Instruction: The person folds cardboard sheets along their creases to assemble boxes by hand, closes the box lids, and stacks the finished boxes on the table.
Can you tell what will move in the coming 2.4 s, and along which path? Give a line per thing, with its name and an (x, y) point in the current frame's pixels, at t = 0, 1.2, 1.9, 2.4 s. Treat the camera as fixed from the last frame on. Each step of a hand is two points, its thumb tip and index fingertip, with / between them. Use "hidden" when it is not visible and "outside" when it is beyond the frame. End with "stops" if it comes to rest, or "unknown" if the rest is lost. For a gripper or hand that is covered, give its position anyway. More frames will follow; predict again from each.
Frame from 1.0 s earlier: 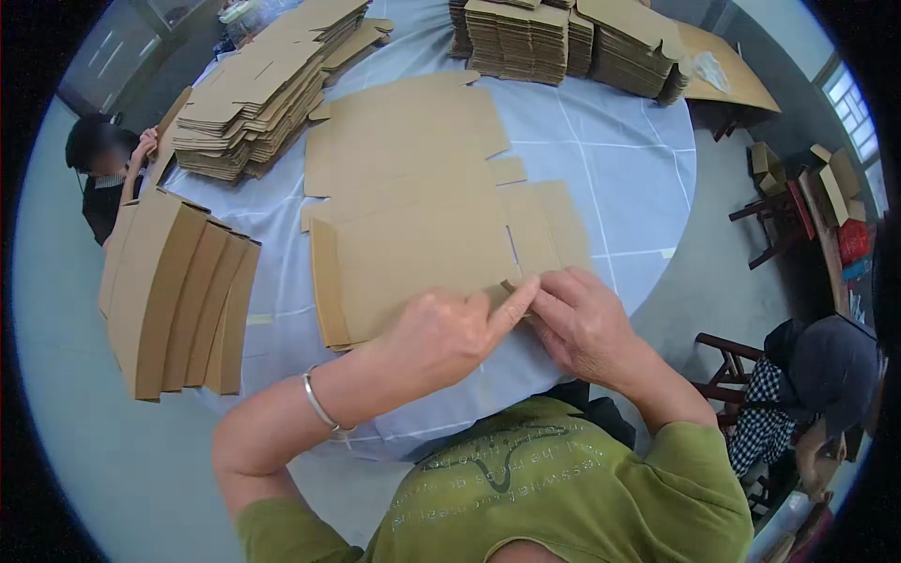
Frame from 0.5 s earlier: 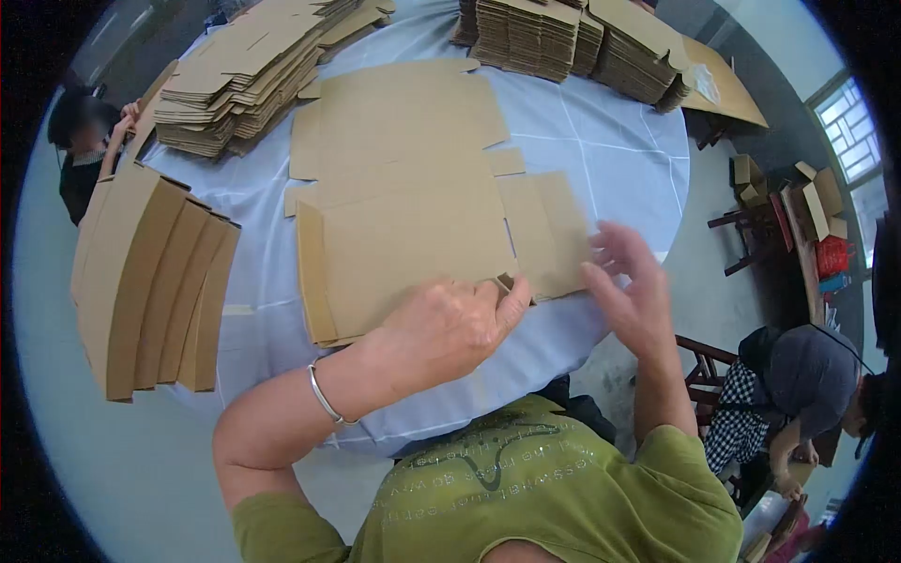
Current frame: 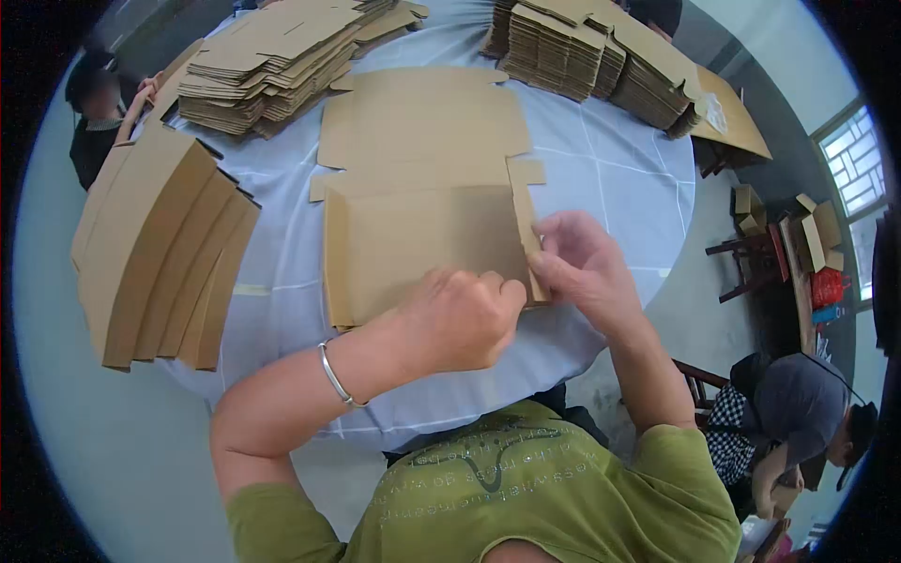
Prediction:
brown die-cut cardboard box blank: (424, 194) (436, 187) (435, 188) (446, 167)
left hand: (503, 315)/(491, 310) (356, 225)/(347, 230) (348, 199)/(340, 204) (351, 193)/(339, 177)
right hand: (535, 253)/(536, 233) (552, 237)/(563, 218) (554, 207)/(561, 196) (554, 204)/(555, 166)

